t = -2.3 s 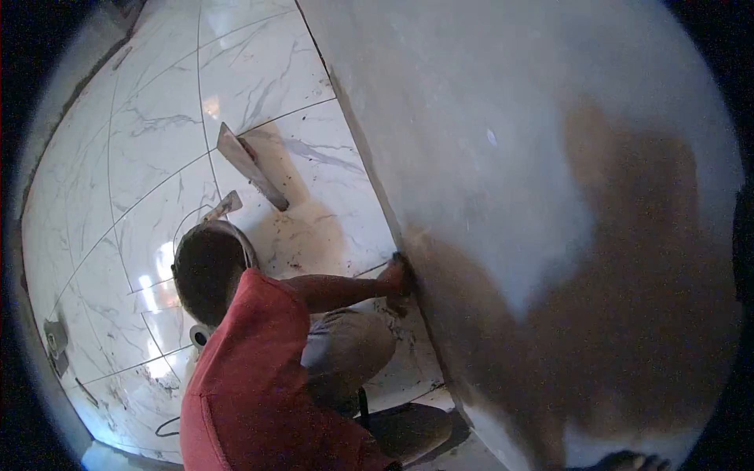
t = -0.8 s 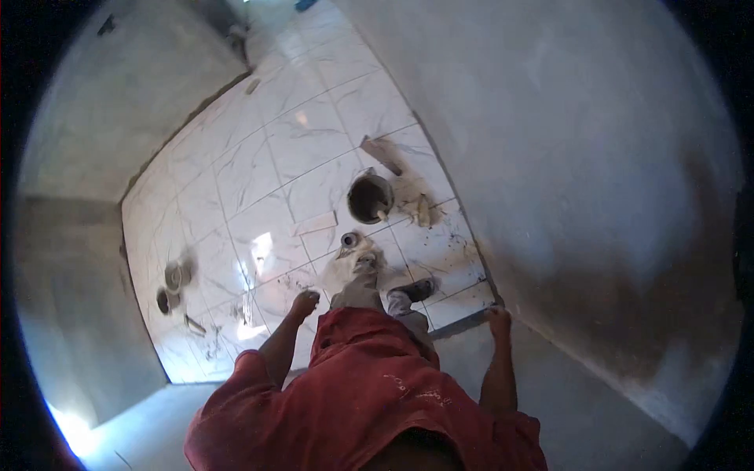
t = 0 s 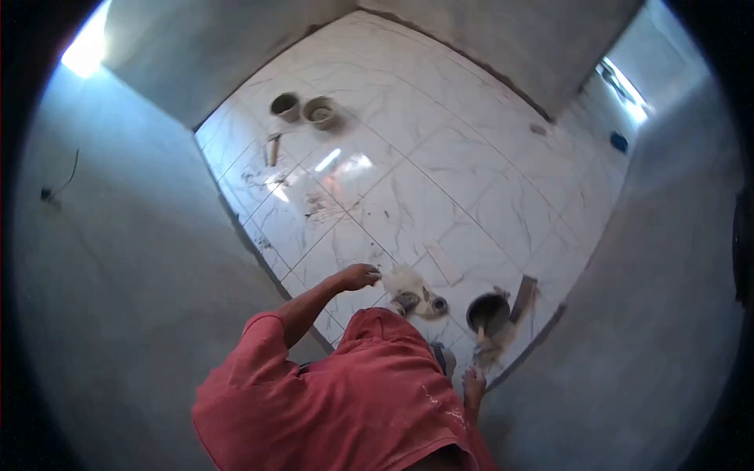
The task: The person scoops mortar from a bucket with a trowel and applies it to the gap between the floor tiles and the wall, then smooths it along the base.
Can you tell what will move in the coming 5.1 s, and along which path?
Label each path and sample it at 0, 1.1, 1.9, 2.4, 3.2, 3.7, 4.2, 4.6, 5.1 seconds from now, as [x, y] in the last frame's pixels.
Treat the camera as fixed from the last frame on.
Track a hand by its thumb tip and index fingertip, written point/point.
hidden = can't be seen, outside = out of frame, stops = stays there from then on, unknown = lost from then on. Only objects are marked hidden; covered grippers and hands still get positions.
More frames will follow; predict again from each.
left hand: [379, 276]/[379, 276] [627, 169]/[610, 186] [609, 57]/[612, 69] [635, 24]/[638, 33] [695, 95]/[695, 104] [677, 138]/[672, 141] [642, 123]/[641, 127] [647, 154]/[645, 161] [627, 199]/[624, 204]
right hand: [469, 368]/[468, 366] [610, 212]/[608, 211] [601, 236]/[599, 240] [489, 283]/[486, 286] [629, 261]/[626, 265] [580, 252]/[577, 255] [582, 214]/[579, 216] [592, 217]/[587, 218] [596, 215]/[590, 213]

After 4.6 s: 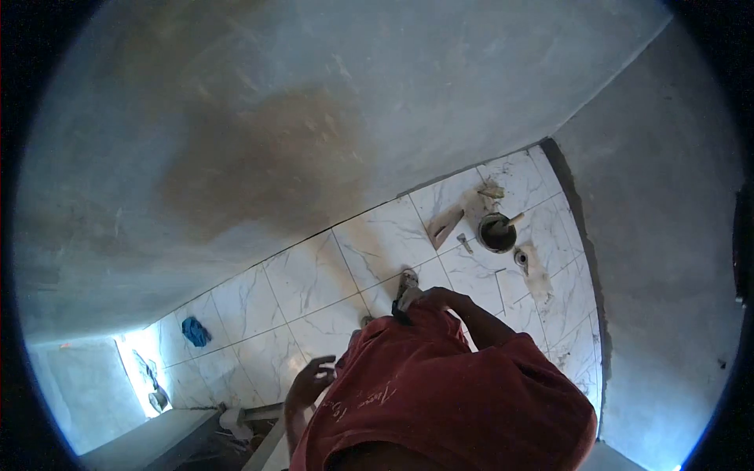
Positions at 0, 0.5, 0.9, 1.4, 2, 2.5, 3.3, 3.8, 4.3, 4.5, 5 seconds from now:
black mortar bucket: [496, 232] [496, 232] [496, 232] [496, 232] [495, 233] [494, 229] [399, 242] [378, 242] [345, 250] [344, 252] [337, 254]
pointed trowel with wooden handle: [508, 224] [508, 224] [508, 224] [508, 224] [508, 224] [504, 220] [396, 225] [385, 228] [357, 254] stops
left hand: [335, 378]/[332, 365] [367, 309]/[362, 300] [338, 305]/[336, 301] [333, 335]/[335, 330] [377, 262]/[376, 256] [382, 261]/[385, 251] [380, 246]/[380, 251] [361, 237]/[356, 241] [333, 239]/[328, 237] [340, 236]/[335, 234] [336, 234]/[334, 235]
right hand: [421, 301]/[420, 300] [409, 301]/[411, 304] [389, 313]/[390, 319] [382, 333]/[377, 332] [493, 239]/[491, 243] [498, 234]/[499, 235] [406, 255]/[405, 252] [400, 236]/[405, 229] [365, 258]/[362, 255] stops

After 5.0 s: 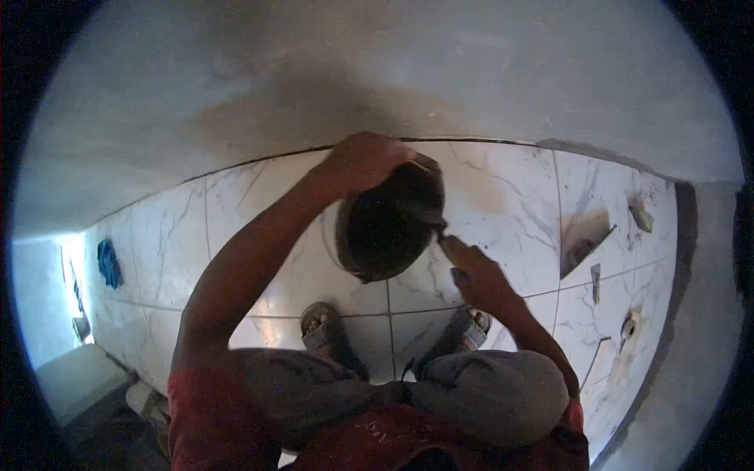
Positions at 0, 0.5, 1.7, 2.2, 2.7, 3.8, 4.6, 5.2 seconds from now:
black mortar bucket: [389, 218] [411, 219] [387, 230] [412, 247] [394, 228] [426, 238] [446, 233] [369, 211]
pointed trowel with wooden handle: [436, 228] [424, 256] [437, 234] [420, 265] [421, 257] [523, 170] [555, 182] [423, 257]
left hand: [411, 155]/[397, 156] [410, 152]/[395, 154] [398, 169]/[389, 170] [410, 190]/[397, 180] [384, 159]/[368, 157] [383, 164]/[371, 155] [406, 165]/[394, 160] [355, 136]/[347, 141]
right hand: [456, 269]/[448, 236] [448, 285]/[436, 251] [483, 243]/[473, 223] [448, 285]/[436, 265] [452, 315]/[449, 282] [518, 185]/[520, 180] [549, 209]/[547, 203] [473, 299]/[462, 273]

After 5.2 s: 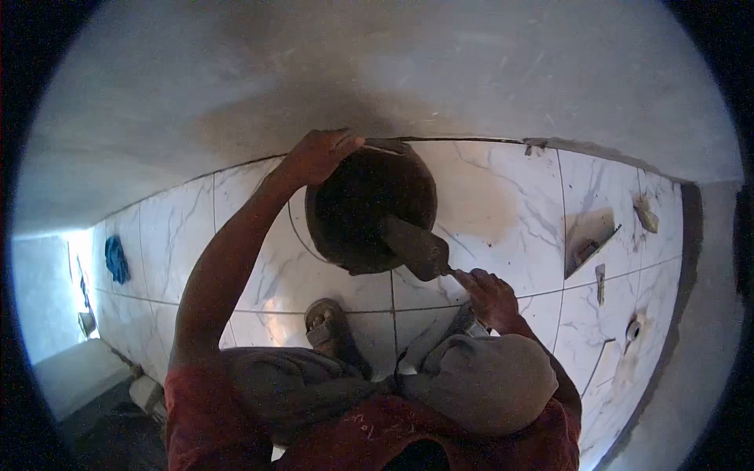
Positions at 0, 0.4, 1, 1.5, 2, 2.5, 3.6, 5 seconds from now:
black mortar bucket: [371, 206] [366, 204] [366, 209] [378, 225] [381, 210] [393, 217] [398, 215] [388, 210]
pointed trowel with wooden handle: [426, 254] [472, 266] [474, 263] [436, 277] [501, 232] [543, 173] [527, 167] [530, 164]
left hand: [359, 134]/[352, 139] [352, 136]/[345, 141] [360, 142]/[357, 142] [399, 164]/[391, 163] [374, 148]/[367, 145] [387, 153]/[374, 149] [396, 154]/[379, 147] [379, 145]/[369, 142]
right hand: [476, 296]/[464, 270] [504, 307]/[498, 278] [505, 300]/[502, 279] [477, 292]/[467, 276] [512, 279]/[501, 266] [532, 186]/[532, 183] [515, 178]/[517, 179] [522, 183]/[518, 181]

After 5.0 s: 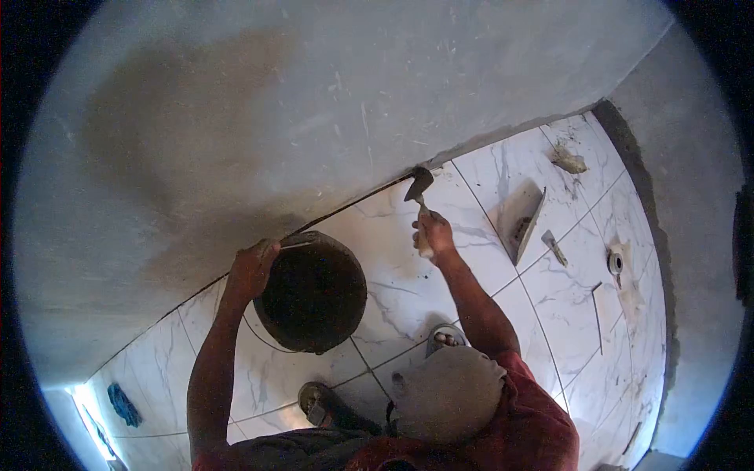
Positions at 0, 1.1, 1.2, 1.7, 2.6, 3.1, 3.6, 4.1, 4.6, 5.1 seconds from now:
pointed trowel with wooden handle: [419, 192] [432, 172] [423, 170] [428, 172] [377, 190] [357, 302] [345, 310] [339, 316] [411, 226] [411, 178]
left hand: [278, 245]/[274, 244] [274, 243]/[272, 243] [273, 241]/[272, 243] [269, 245]/[265, 246] [276, 244]/[268, 247] [285, 246]/[282, 247] [286, 258]/[284, 256] [275, 255]/[273, 251] [266, 252]/[265, 254] [268, 251]/[264, 252]
right hand: [420, 212]/[417, 211] [425, 190]/[424, 191] [407, 192]/[409, 192] [432, 194]/[431, 194] [384, 202]/[378, 208] [394, 307]/[387, 287] [358, 307]/[360, 300] [379, 332]/[371, 326] [416, 252]/[413, 248] [424, 187]/[421, 178]

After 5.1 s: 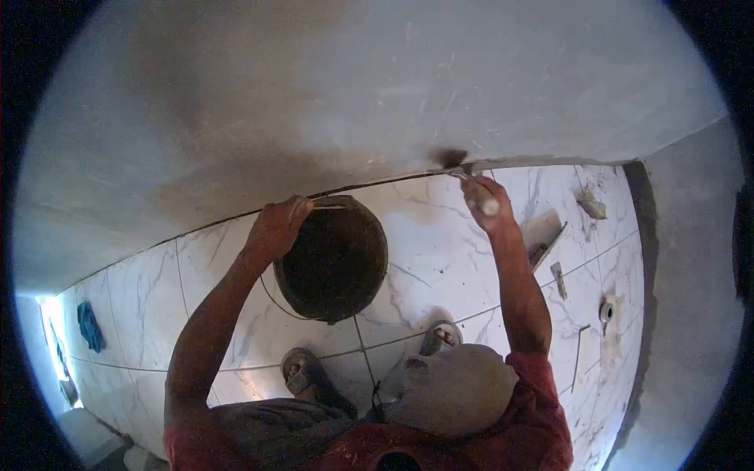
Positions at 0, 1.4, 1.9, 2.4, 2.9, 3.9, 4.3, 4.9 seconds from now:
black mortar bucket: [331, 259] [327, 259] [344, 268] [353, 264] [360, 262] [342, 247] [346, 244] [351, 240]
pointed trowel with wooden handle: [464, 174] [438, 293] [383, 305] [395, 271] [396, 240] [472, 178] [485, 175] [478, 178]
left hand: [310, 202]/[300, 202] [319, 202]/[312, 201] [351, 217]/[340, 216] [353, 211]/[352, 210] [356, 213]/[360, 208] [310, 198]/[301, 205] [306, 195]/[300, 204] [314, 194]/[306, 203]
right hand: [474, 186]/[473, 177] [482, 309]/[472, 291] [422, 325]/[413, 308] [422, 297]/[419, 285] [413, 272]/[412, 255] [493, 196]/[494, 187] [507, 190]/[506, 183] [505, 187]/[503, 179]

